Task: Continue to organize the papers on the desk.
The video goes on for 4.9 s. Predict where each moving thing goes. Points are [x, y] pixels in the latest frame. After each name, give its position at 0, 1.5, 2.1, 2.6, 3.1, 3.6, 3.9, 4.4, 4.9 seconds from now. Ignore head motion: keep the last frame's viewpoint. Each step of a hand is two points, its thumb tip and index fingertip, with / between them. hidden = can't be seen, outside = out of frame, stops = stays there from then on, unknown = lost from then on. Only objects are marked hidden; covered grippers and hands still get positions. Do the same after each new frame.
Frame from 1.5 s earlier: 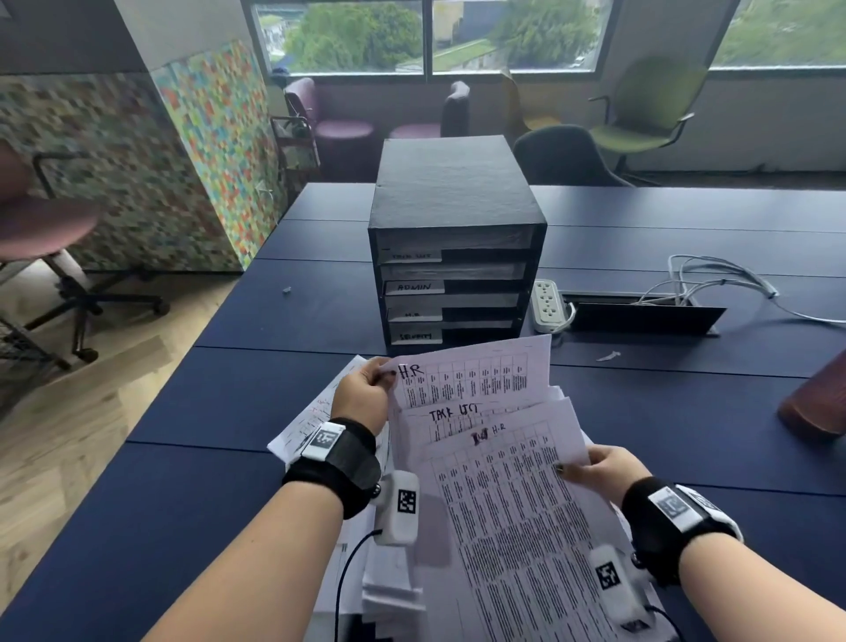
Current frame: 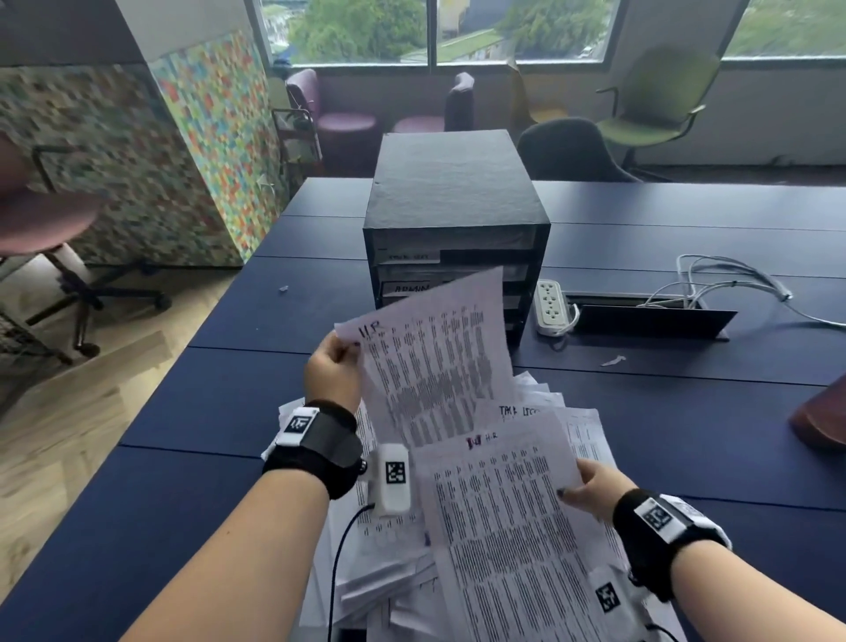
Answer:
stack of printed HR papers: [516, 543] [524, 526] [537, 531] [532, 530] stops
sheet with large black HR heading: [434, 371] [520, 529] [535, 531] stops
sheet headed Security: hidden [385, 456] [408, 475] [417, 512] stops
sheet headed Security: hidden hidden [326, 436] [326, 436] [340, 476] [366, 479] [413, 493] [416, 507] [416, 507]
Security sheet with blue scribble: hidden hidden [294, 421] [294, 421] [294, 421] [294, 421] [294, 421] [355, 466] [378, 465]
left hand: [356, 345]/[368, 337] [354, 456]/[346, 442] [370, 466]/[368, 432] [362, 453]/[356, 451] [313, 448]/[286, 441] [355, 446]/[352, 421] [415, 465]/[412, 453] [309, 460]/[289, 452] [357, 464]/[363, 455]
right hand: [559, 493]/[552, 475] [574, 475]/[573, 465] [586, 490]/[586, 484] [579, 482]/[585, 481] [586, 490]/[586, 481] [584, 492]/[580, 483] stops

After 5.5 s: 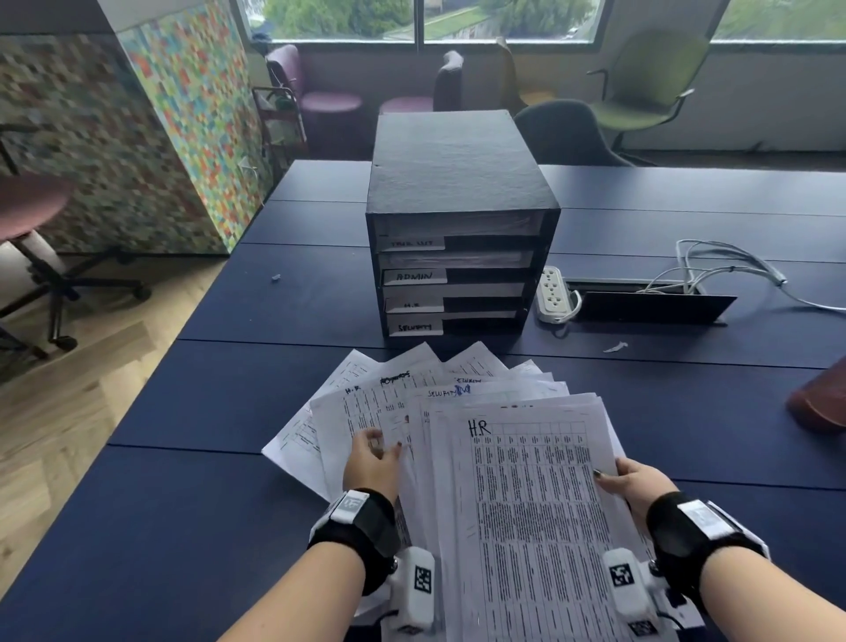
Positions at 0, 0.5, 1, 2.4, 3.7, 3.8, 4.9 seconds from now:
stack of printed HR papers: [535, 519] [537, 518] [540, 520] [538, 522] [503, 494] [500, 500] [534, 521]
Security sheet with blue scribble: [420, 463] [453, 402] stops
HR sheet with crossed-out word: [360, 421] [360, 421] [360, 421] [395, 443] [500, 494] [501, 501] [534, 523]
sheet with red HR heading: [299, 437] [299, 437] [299, 437] [299, 437] [299, 437] [299, 437] [358, 311]
left hand: [398, 442]/[387, 440] [443, 456]/[449, 467] [433, 460]/[427, 450] [348, 409]/[350, 411] [434, 436]/[412, 419] [440, 444]/[417, 423] [289, 298]/[298, 289]
right hand: [589, 480]/[586, 475] [593, 481]/[587, 473] [588, 483]/[586, 474] [590, 483]/[586, 472] [570, 432]/[555, 436] [576, 414]/[557, 435] [574, 481]/[575, 468]

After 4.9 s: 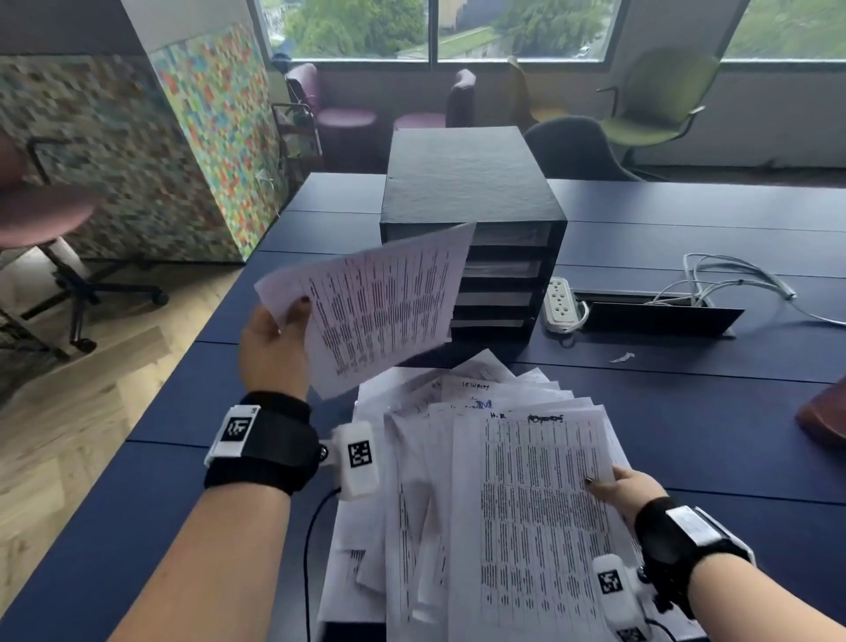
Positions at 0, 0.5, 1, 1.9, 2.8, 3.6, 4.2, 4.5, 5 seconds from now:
stack of printed HR papers: [539, 527] [561, 516] [514, 513] [531, 517] [554, 528] [577, 522] [523, 489] [515, 501] [518, 508]
HR sheet with crossed-out word: [539, 527] [583, 503] [508, 398] [535, 414] hidden [563, 407] [526, 375] [510, 387] [517, 400]
sheet with red HR heading: [377, 307] [482, 456] [515, 513] [531, 519] [554, 535] [577, 524] [524, 491] [515, 502] [519, 510]
printed sheets with small red heading: hidden hidden hidden [426, 422] [484, 300] [409, 467] [417, 448] hidden hidden
left hand: [307, 300]/[316, 291] [415, 358]/[415, 358] [449, 434]/[439, 417] [407, 378]/[413, 385] [320, 202]/[342, 211] [333, 426]/[340, 425] [396, 423]/[416, 413] [438, 410]/[437, 433] [420, 438]/[428, 431]
right hand: [579, 488]/[581, 476] [584, 461]/[575, 451] [574, 441]/[568, 446] [579, 483]/[577, 466] [612, 479]/[609, 459] [633, 473]/[623, 453] [582, 447]/[571, 433] [568, 447]/[568, 448] [575, 469]/[572, 456]

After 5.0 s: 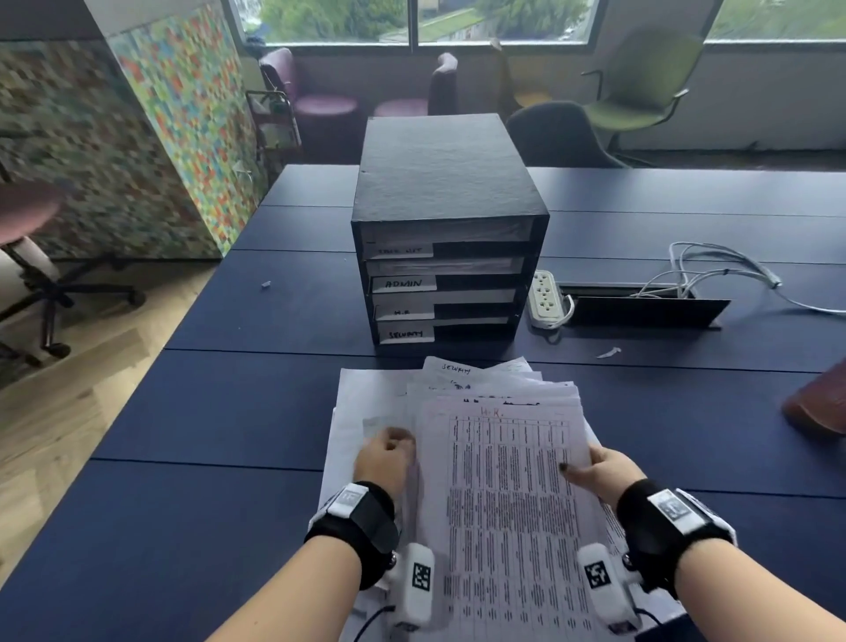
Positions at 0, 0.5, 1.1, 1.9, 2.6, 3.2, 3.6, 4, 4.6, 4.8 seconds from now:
stack of printed HR papers: [505, 514] [531, 526] [531, 524] [567, 514] [510, 494] [522, 509] [523, 514] [534, 517] [528, 521] [530, 534]
sheet with red HR heading: [505, 516] [531, 528] [532, 527] [567, 517] [510, 497] [522, 512] [523, 516] [534, 520] [528, 523] [530, 537]
sheets with blue HR heading: hidden [372, 448] [352, 444] [377, 383] [399, 452] hidden hidden hidden hidden hidden
HR sheet with blank back: [360, 413] [360, 413] [360, 413] [360, 413] [360, 413] [371, 440] [364, 431] [360, 452] [410, 341] [441, 535]
left hand: [402, 446]/[410, 438] [357, 440]/[366, 435] [298, 373]/[305, 384] [266, 305]/[276, 292] [383, 433]/[394, 411] [338, 442]/[325, 430] [350, 438]/[349, 435] [341, 451]/[353, 407] [373, 345]/[380, 338] [450, 461]/[460, 451]
right hand: [562, 472]/[559, 458] [576, 500]/[579, 478] [581, 483]/[581, 465] [633, 485]/[616, 455] [556, 446]/[554, 432] [572, 454]/[572, 449] [567, 476]/[570, 461] [578, 480]/[577, 460] [577, 476]/[578, 468] [584, 472]/[582, 463]

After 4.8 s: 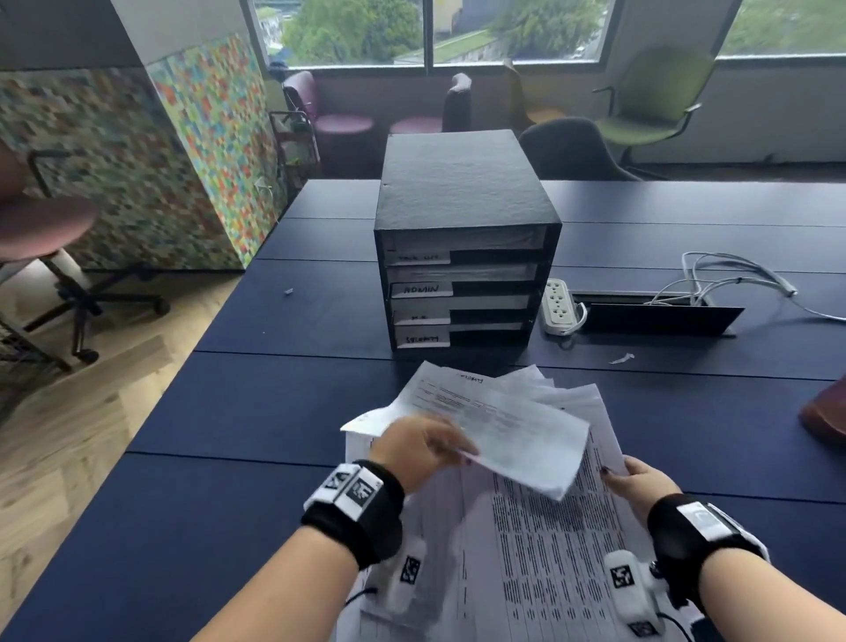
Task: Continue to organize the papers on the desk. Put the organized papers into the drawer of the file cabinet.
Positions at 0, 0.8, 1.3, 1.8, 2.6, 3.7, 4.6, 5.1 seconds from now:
stack of printed HR papers: [545, 536] [560, 528] [514, 498] [515, 521] [529, 524] [517, 479] [517, 433] [525, 431]
sheet with red HR heading: [545, 539] [560, 531] hidden hidden hidden hidden hidden hidden
HR sheet with blank back: [482, 426] [451, 462] [494, 498] [516, 521] [530, 527] hidden hidden hidden
HR sheet with printed table: [360, 453] [360, 453] [360, 453] [360, 453] [388, 466] [555, 513] [555, 463] [595, 476]
left hand: [467, 456]/[476, 446] [383, 452]/[377, 427] [424, 464]/[423, 444] [446, 460]/[437, 455] [360, 420]/[370, 424] [436, 388]/[417, 383] [418, 417]/[412, 407] [419, 438]/[418, 426]
right hand: [598, 475]/[596, 466] [603, 476]/[600, 463] [579, 466]/[574, 451] [559, 453]/[561, 458] [590, 506]/[595, 490] [607, 457]/[576, 420] [615, 460]/[606, 441] [656, 433]/[638, 396]

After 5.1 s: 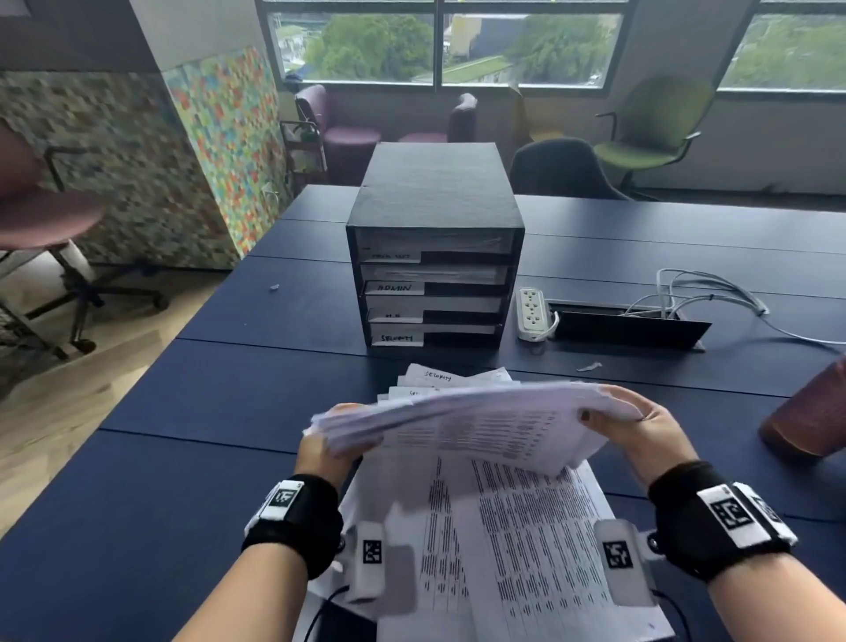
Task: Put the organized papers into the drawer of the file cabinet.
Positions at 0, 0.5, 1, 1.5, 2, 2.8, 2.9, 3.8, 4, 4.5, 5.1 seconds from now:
stack of printed HR papers: [469, 421] [476, 411] [476, 398] [473, 405] [457, 432] [439, 401] [440, 388] [434, 321] [433, 312] stops
HR sheet with printed table: [469, 430] [466, 416] [465, 404] [463, 411] [445, 437] [430, 389] [431, 377] [428, 307] hidden hidden hidden
left hand: [373, 426]/[372, 413] [384, 413]/[367, 385] [383, 390]/[371, 370] [378, 433]/[382, 419] [359, 401]/[369, 392] [377, 396]/[374, 382] [381, 395]/[379, 386] [391, 315]/[395, 324] [383, 319]/[382, 311] [383, 327]/[388, 310] [397, 337]/[397, 314]
right hand: [583, 423]/[577, 392] [570, 419]/[575, 393] [569, 404]/[580, 394] [560, 413]/[569, 400] [550, 400]/[554, 359] [482, 423]/[496, 427] [479, 405]/[497, 415] [482, 337]/[489, 333] [488, 322]/[489, 317] [473, 323]/[474, 321] [435, 328]/[449, 311]

